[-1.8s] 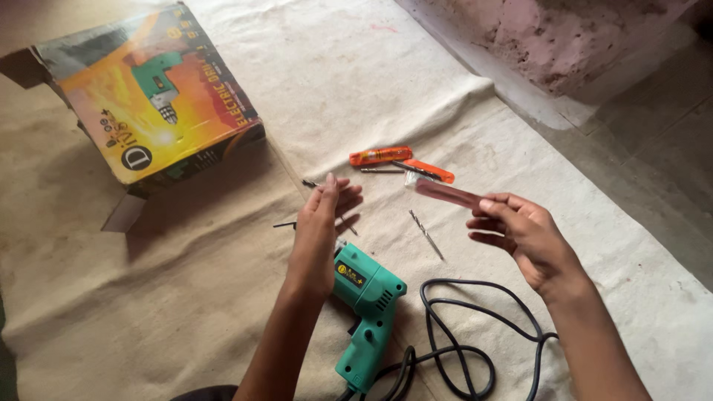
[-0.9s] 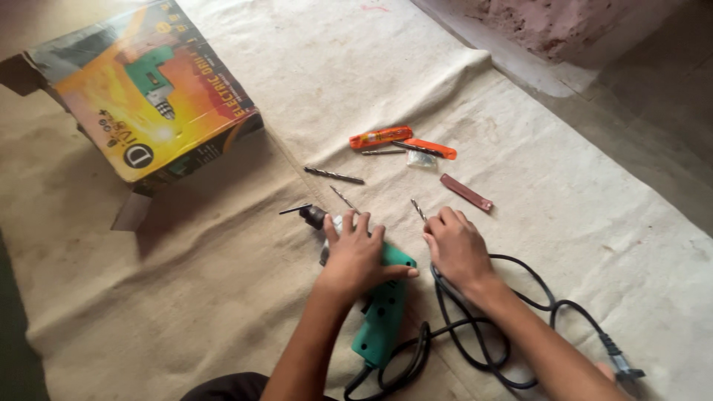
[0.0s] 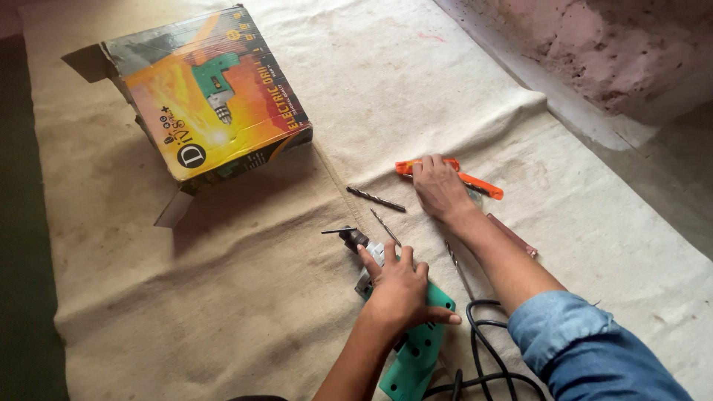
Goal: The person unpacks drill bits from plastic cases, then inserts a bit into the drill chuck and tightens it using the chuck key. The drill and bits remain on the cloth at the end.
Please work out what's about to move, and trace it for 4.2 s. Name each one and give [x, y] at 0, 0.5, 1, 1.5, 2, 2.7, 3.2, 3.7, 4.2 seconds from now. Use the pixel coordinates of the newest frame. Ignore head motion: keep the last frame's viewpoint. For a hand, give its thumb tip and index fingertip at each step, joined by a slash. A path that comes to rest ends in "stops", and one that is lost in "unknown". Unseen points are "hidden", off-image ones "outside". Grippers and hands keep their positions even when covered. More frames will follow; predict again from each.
green electric drill: [423, 317] [418, 319] [406, 287] stops
wide orange bit sleeve: [421, 166] [409, 157] [522, 279] [536, 317] outside [491, 284] [486, 260] [499, 264] [503, 264]
silver drill bit: [453, 203] [487, 230] [536, 271] [683, 376] outside [642, 303] [561, 261] hidden hidden
left hand: [458, 326]/[417, 271] [457, 319]/[414, 270] [518, 309]/[484, 274] [545, 357]/[568, 345] outside/[602, 380] [519, 289]/[528, 255] [477, 256]/[505, 233] [498, 260]/[523, 241] [511, 267]/[533, 258]
right hand: [425, 180]/[424, 172] [425, 162]/[426, 163] [534, 260]/[519, 261] [698, 377]/[662, 356] outside [658, 308]/[646, 294] [584, 270]/[593, 258] [569, 276]/[568, 265] [575, 281]/[563, 266]

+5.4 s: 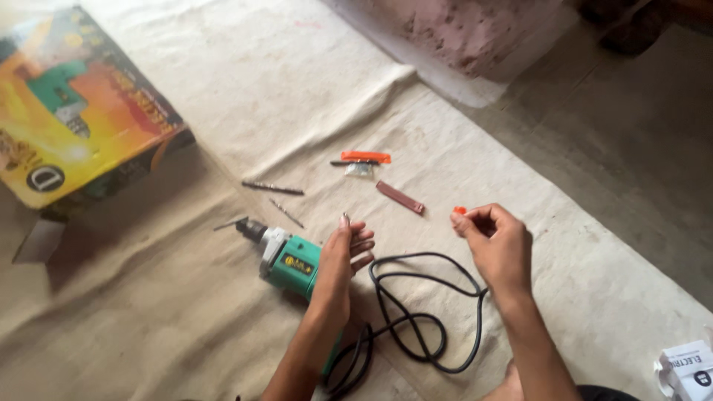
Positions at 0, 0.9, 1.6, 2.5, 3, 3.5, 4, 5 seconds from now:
wide orange bit sleeve: [459, 212] [437, 229] [429, 236] [407, 257] [451, 228] [437, 246] [455, 228] [405, 234]
left hand: [342, 221]/[365, 227] [343, 221]/[367, 228] [344, 222]/[367, 230] [402, 262]/[405, 252] [330, 218]/[367, 229] [329, 217]/[369, 230] [344, 220]/[380, 234] [407, 258]/[409, 251]
right hand: [455, 216]/[461, 219] [467, 217]/[458, 217] [458, 220]/[453, 221] [413, 228]/[408, 232] [457, 213]/[453, 228] [447, 221]/[451, 229] [450, 219]/[444, 229] [422, 223]/[426, 219]

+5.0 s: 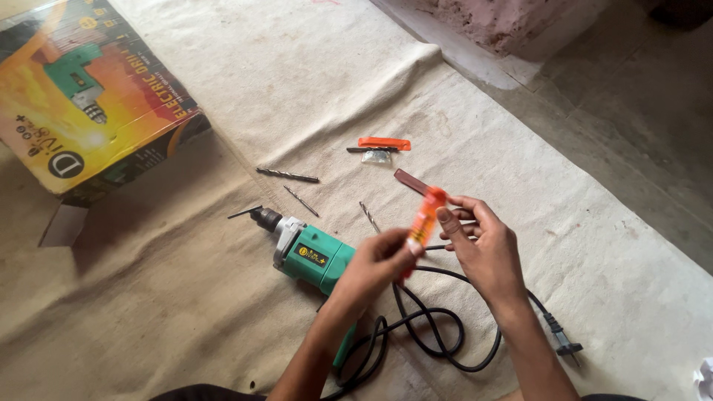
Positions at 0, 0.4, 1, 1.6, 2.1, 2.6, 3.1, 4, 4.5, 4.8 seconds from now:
green electric drill: [315, 258] [315, 258] [326, 274] [332, 270] [322, 271] [351, 268] [361, 267] [353, 238] [309, 257] [312, 255]
black chuck key: [245, 213] [245, 213] [244, 216] [365, 198] [343, 196] [384, 219] [398, 222] [375, 203] [234, 199] [226, 203]
wide orange bit sleeve: [423, 223] [306, 112] stops
narrow orange bit sleeve: [384, 143] [384, 143] [384, 143] [384, 143] [384, 143] [384, 143] [384, 143] [384, 143] [392, 141] [419, 144]
left hand: [423, 249]/[426, 241] [383, 224]/[348, 189] [296, 215]/[263, 216] [350, 225]/[332, 179] [323, 200]/[328, 178] [368, 217]/[358, 191] [361, 214]/[372, 193] [359, 206]/[347, 179] [232, 216]/[266, 208] [239, 221]/[253, 215]
right hand: [440, 214]/[446, 209] [427, 218]/[440, 211] [354, 302]/[373, 249] [352, 290]/[357, 253] [419, 182]/[387, 211] [387, 207]/[396, 207] [420, 204]/[404, 227] [428, 160]/[428, 152] [402, 158]/[404, 156] [437, 166]/[432, 166]

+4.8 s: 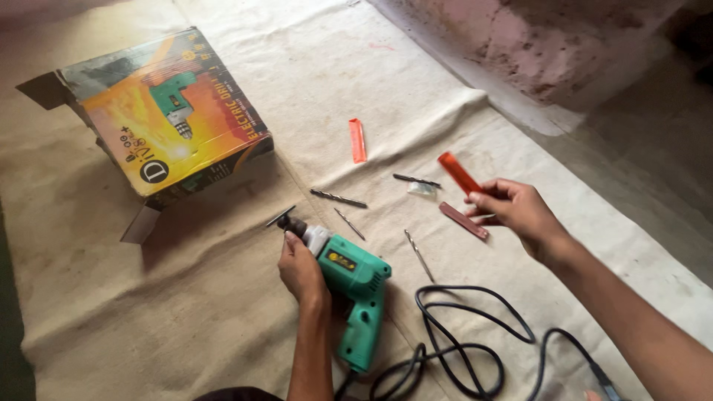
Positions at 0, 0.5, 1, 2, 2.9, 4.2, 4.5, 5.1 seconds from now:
green electric drill: [351, 271] [369, 282] [347, 278] stops
black chuck key: [281, 216] [283, 235] stops
narrow orange bit sleeve: [460, 176] [583, 329] [483, 352] [455, 272] [466, 277] [495, 249] [482, 271] [462, 265]
left hand: [289, 233]/[300, 229] [334, 239]/[305, 235] [427, 292]/[437, 285] [411, 261]/[435, 266] [442, 293]/[463, 305] [438, 279]/[448, 286] [431, 273]/[438, 282] [426, 269]/[426, 280]
right hand: [476, 198]/[471, 198] [558, 286]/[581, 298] [513, 324]/[512, 308] [478, 255]/[473, 250] [464, 262]/[449, 260] [478, 262]/[459, 256] [483, 261]/[470, 271] [489, 270]/[478, 280]

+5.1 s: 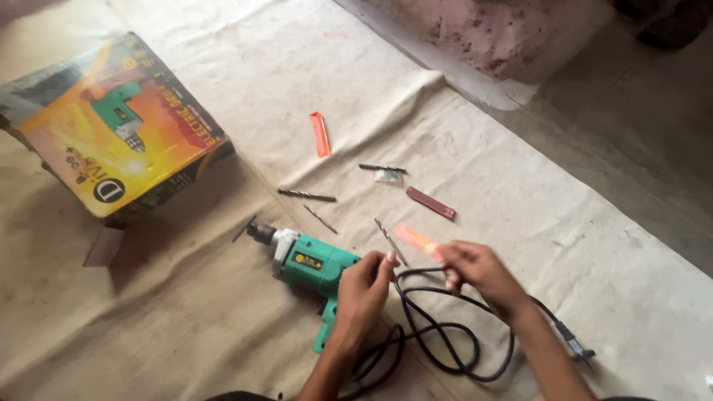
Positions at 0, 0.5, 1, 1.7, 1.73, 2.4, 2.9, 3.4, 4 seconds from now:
green electric drill: [314, 266] [314, 266] [314, 266] [314, 266] [314, 266] [314, 266] [319, 268] [344, 274] [360, 274]
black chuck key: [245, 228] [245, 228] [245, 228] [245, 228] [245, 228] [245, 228] [245, 228] [311, 202] [393, 228]
narrow orange bit sleeve: [419, 241] [424, 238] [395, 258] [389, 238] [385, 232] [365, 247] stops
thin small drill bit: hidden [462, 314] [462, 314] [460, 271] [460, 269] [459, 224] [466, 231] [456, 223] [410, 214]
left hand: [392, 250]/[395, 261] [387, 249]/[393, 258] [397, 260]/[403, 265] [396, 257]/[396, 237] [399, 259]/[395, 233] [296, 235]/[253, 252] [275, 223]/[274, 234] [330, 221]/[323, 216] [367, 221]/[368, 191]
right hand: [452, 244]/[443, 255] [455, 248]/[458, 268] [421, 283]/[416, 286] [462, 308]/[460, 301] [459, 305]/[457, 298] [469, 224]/[460, 216] [471, 223]/[458, 214] [458, 225]/[450, 216] [425, 208]/[421, 196]

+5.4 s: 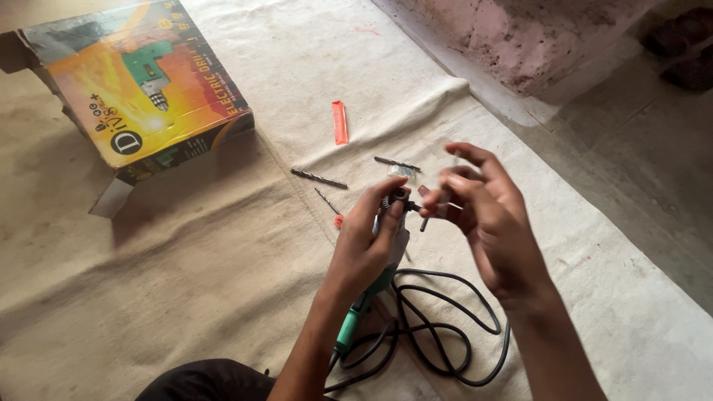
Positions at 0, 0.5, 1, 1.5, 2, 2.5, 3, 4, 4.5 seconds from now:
green electric drill: [388, 265] [392, 264] [386, 259] [399, 263] [401, 262] [416, 258] [420, 259] [433, 260] [436, 258]
black chuck key: [424, 215] [432, 237] [421, 214] [442, 217] [445, 218] [441, 219] [446, 220] stops
thin small drill bit: hidden hidden [460, 256] [445, 245] [429, 233] [428, 261] [431, 250] [442, 253] [447, 255]
left hand: [401, 208]/[403, 179] [409, 214]/[416, 190] [401, 208]/[404, 184] [413, 215]/[415, 192] [415, 217]/[417, 193] [408, 210]/[413, 190] [410, 216]/[415, 195] stops
right hand: [459, 184]/[452, 157] [438, 211]/[419, 219] [483, 204]/[440, 251] [425, 243]/[441, 227] [438, 216]/[438, 255] [457, 206]/[454, 267] [444, 214]/[437, 256] [440, 211]/[435, 245] [472, 198]/[460, 263]

